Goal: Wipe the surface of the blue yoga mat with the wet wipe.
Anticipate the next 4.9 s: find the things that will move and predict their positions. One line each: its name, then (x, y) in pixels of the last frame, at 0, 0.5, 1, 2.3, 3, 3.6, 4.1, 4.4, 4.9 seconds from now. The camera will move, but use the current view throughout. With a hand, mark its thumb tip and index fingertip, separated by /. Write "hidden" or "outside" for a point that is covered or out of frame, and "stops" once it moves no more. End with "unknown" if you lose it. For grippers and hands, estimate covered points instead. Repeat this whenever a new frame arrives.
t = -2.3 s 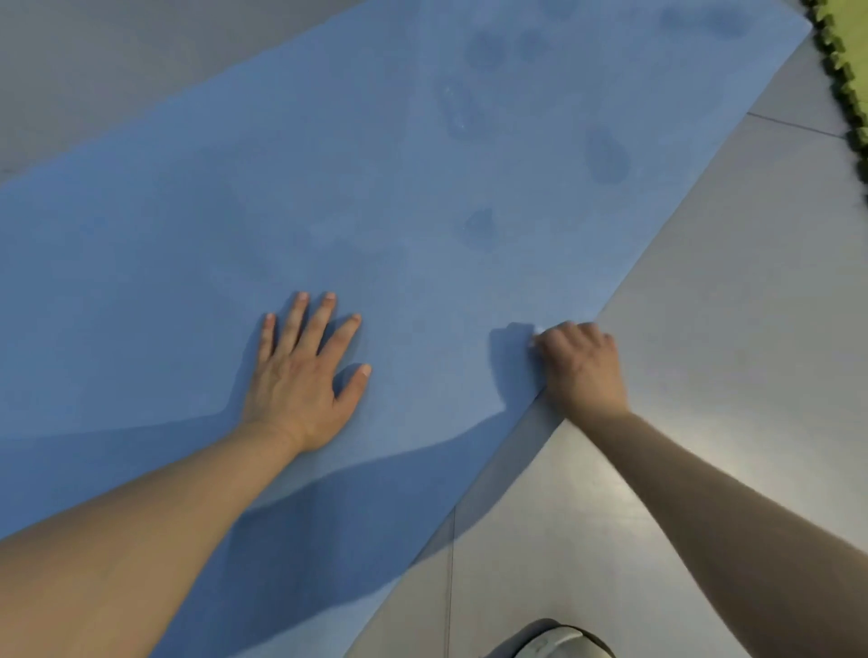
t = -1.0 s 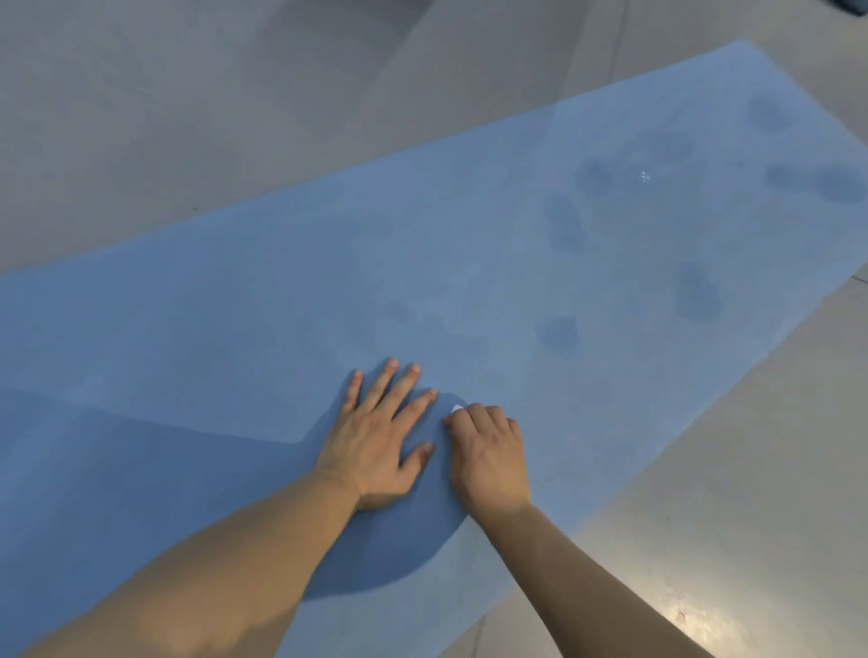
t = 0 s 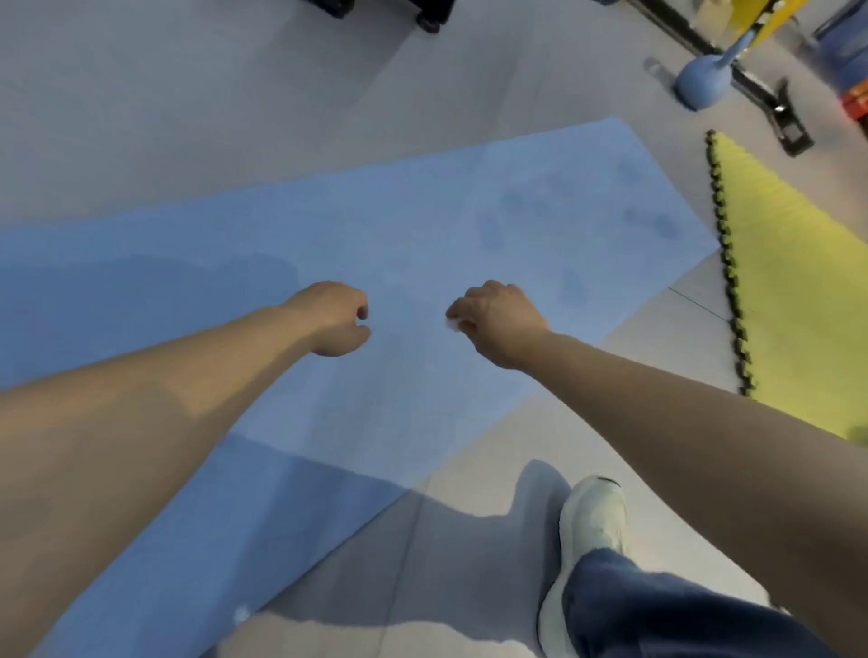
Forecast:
white wet wipe: (453, 323) (435, 317) (440, 329) (420, 319) (440, 305) (529, 283) (462, 323) (547, 302) (481, 348)
left hand: (369, 322)/(362, 307) (392, 344)/(371, 290) (417, 329)/(393, 292) (393, 313)/(382, 299) (393, 310)/(376, 294) (426, 323)/(404, 295) (439, 328)/(434, 314) (452, 326)/(443, 315) (459, 322)/(458, 308)
right hand: (466, 314)/(451, 315) (442, 314)/(430, 315) (450, 323)/(439, 320) (428, 324)/(423, 322) (452, 312)/(444, 314) (537, 289)/(535, 292) (473, 330)/(467, 327) (557, 310)/(551, 308) (491, 350)/(485, 350)

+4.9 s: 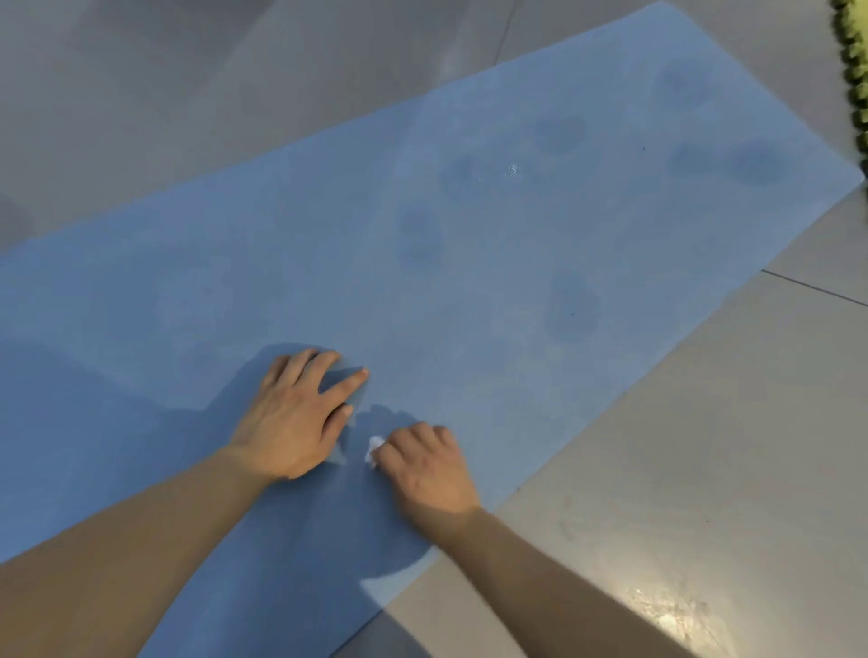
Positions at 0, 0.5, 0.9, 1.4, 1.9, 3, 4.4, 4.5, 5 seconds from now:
white wet wipe: (374, 450) (471, 398) (432, 439) (443, 454) (558, 388) (422, 329) (347, 284) (376, 272) (222, 320)
left hand: (341, 406)/(353, 374) (341, 407)/(356, 371) (341, 409)/(351, 374) (370, 401)/(359, 372) (405, 409)/(394, 368) (286, 393)/(256, 322) (166, 354)/(143, 314) (166, 352)/(144, 313) (114, 342)/(121, 312)
right hand: (392, 453)/(385, 451) (479, 417)/(473, 405) (446, 453)/(436, 444) (454, 472)/(448, 459) (572, 403)/(563, 392) (429, 336)/(424, 337) (353, 291)/(360, 289) (381, 277)/(387, 278) (234, 328)/(237, 325)

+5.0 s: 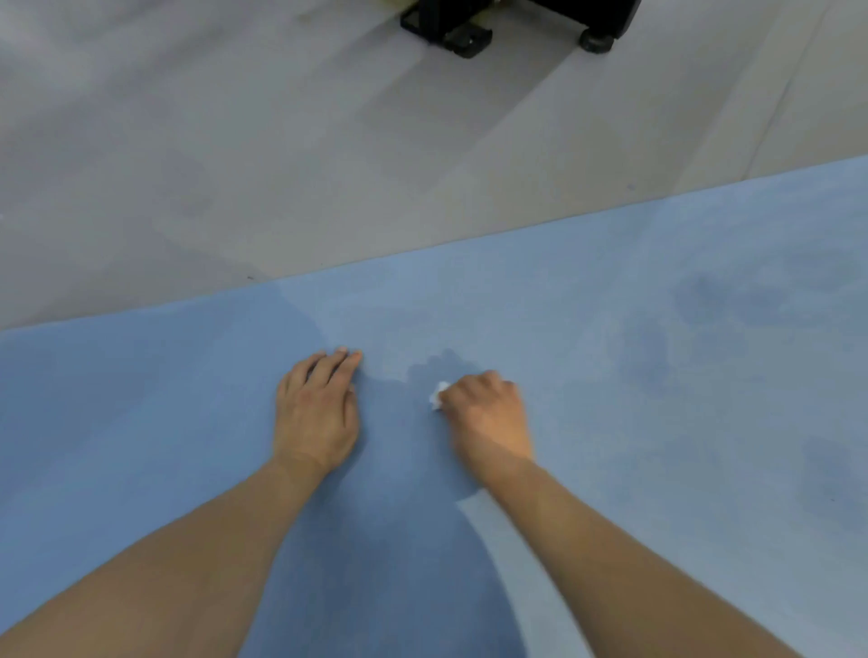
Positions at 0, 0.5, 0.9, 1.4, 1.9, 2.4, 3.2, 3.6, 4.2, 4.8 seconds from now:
white wet wipe: (439, 395) (488, 365) (372, 387) (562, 331) (383, 361) (430, 322) (359, 321) (485, 276) (361, 285) (299, 293)
left hand: (345, 389)/(351, 359) (345, 382)/(330, 334) (340, 376)/(329, 335) (338, 376)/(328, 340) (322, 374)/(317, 330) (324, 372)/(317, 330) (320, 371)/(314, 334) stops
right hand: (450, 408)/(449, 403) (493, 384)/(488, 377) (388, 412)/(374, 410) (573, 338)/(572, 337) (395, 372)/(392, 364) (438, 335)/(436, 334) (368, 343)/(367, 337) (494, 286)/(493, 285) (377, 299)/(372, 294) (309, 306)/(300, 296)

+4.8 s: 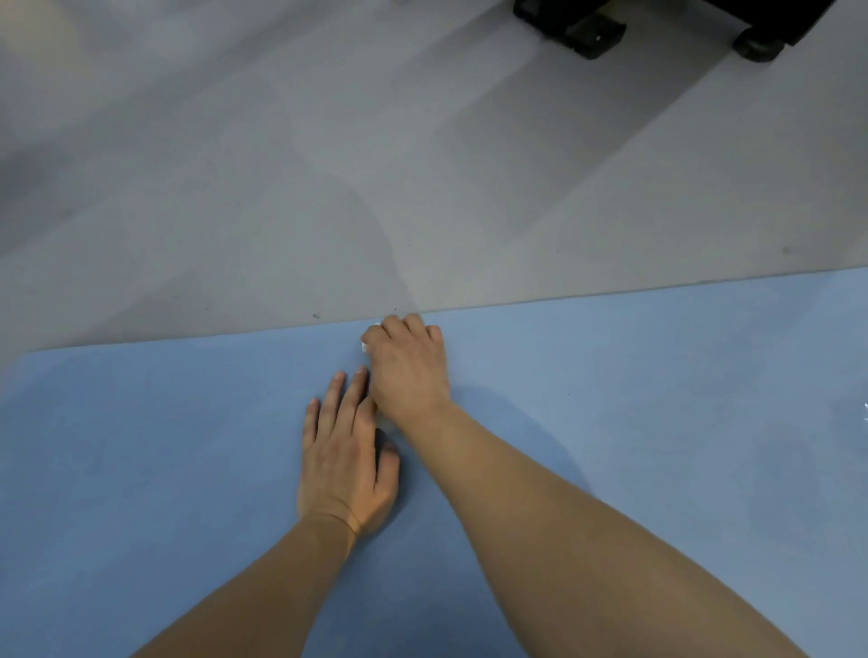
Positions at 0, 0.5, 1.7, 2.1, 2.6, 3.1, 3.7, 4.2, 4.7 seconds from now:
white wet wipe: (366, 342) (625, 301) (528, 388) (667, 424) (602, 467) (771, 475) (589, 536) (727, 522) (834, 568)
left hand: (380, 443)/(373, 392) (383, 446)/(374, 395) (406, 445)/(397, 389) (438, 460)/(402, 382) (541, 620)/(504, 449) (523, 633)/(508, 449) (527, 637)/(561, 469) (526, 627)/(568, 471) outside/(603, 503)
right hand: (376, 359)/(367, 345) (647, 314)/(630, 308) (541, 413)/(536, 402) (680, 447)/(673, 443) (614, 486)/(603, 487) (799, 505)/(778, 490) (603, 547)/(593, 541) (740, 556)/(725, 541) (863, 595)/(833, 577)

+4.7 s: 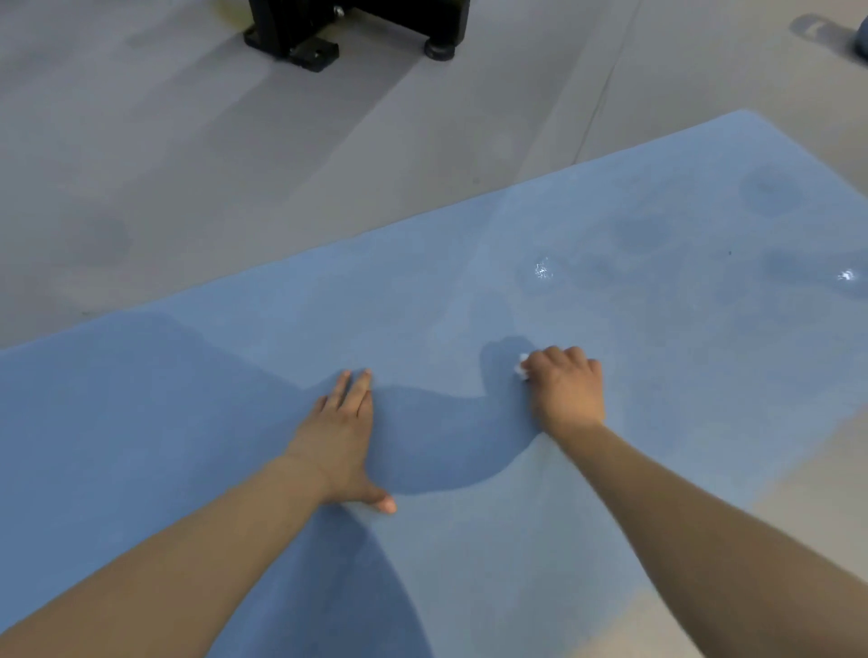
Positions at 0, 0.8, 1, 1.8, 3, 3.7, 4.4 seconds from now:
white wet wipe: (523, 365) (559, 386) (480, 434) (491, 487) (625, 477) (610, 510) (601, 521)
left hand: (394, 505)/(364, 378) (404, 467)/(407, 396) (425, 443)/(410, 396) (455, 457)/(456, 417) (528, 482)/(531, 427) (562, 474)/(551, 416) (587, 451)/(589, 398)
right hand: (536, 372)/(529, 373) (577, 396)/(569, 398) (490, 448)/(483, 441) (495, 502)/(493, 497) (640, 489)/(629, 480) (625, 516)/(615, 513) (618, 526)/(605, 520)

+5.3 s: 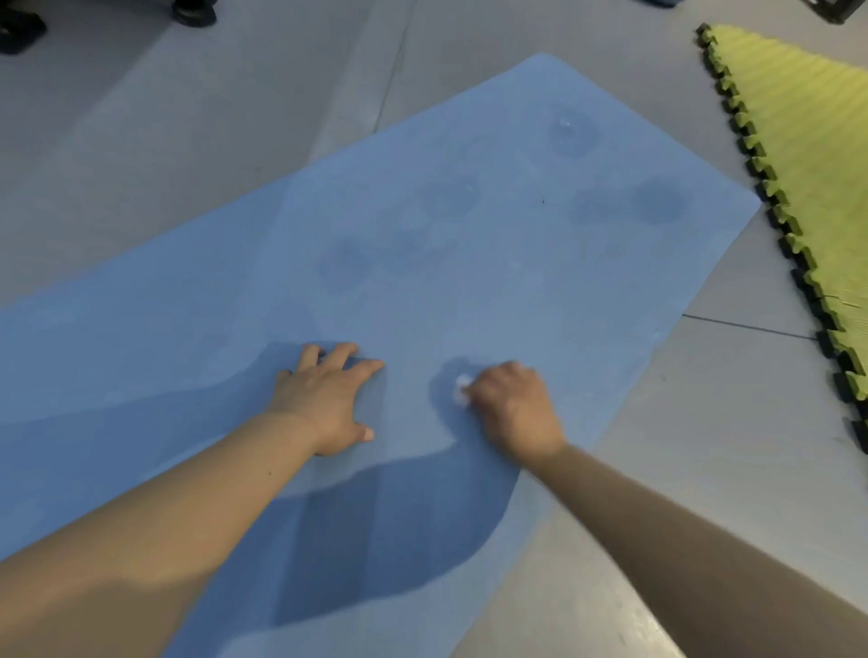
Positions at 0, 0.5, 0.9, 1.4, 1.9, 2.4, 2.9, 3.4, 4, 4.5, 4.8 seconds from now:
white wet wipe: (464, 389) (401, 397) (494, 315) (338, 387) (364, 323) (429, 269) (386, 328) (249, 320) (228, 139) (241, 87) (253, 74)
left hand: (376, 430)/(378, 353) (376, 430)/(331, 329) (328, 415)/(332, 327) (326, 420)/(309, 312) (325, 421)/(311, 314) (326, 420)/(311, 315) (324, 416)/(307, 320) (254, 324)/(253, 291) (187, 143)/(192, 108) (221, 88)/(228, 61) (248, 5)/(247, 41)
right hand: (476, 392)/(469, 396) (408, 406)/(404, 406) (506, 318)/(496, 319) (344, 389)/(342, 396) (373, 335)/(366, 337) (442, 271)/(436, 274) (404, 340)/(395, 334) (245, 303)/(254, 312) (251, 115)/(217, 140) (224, 44)/(214, 78) (229, 41)/(228, 63)

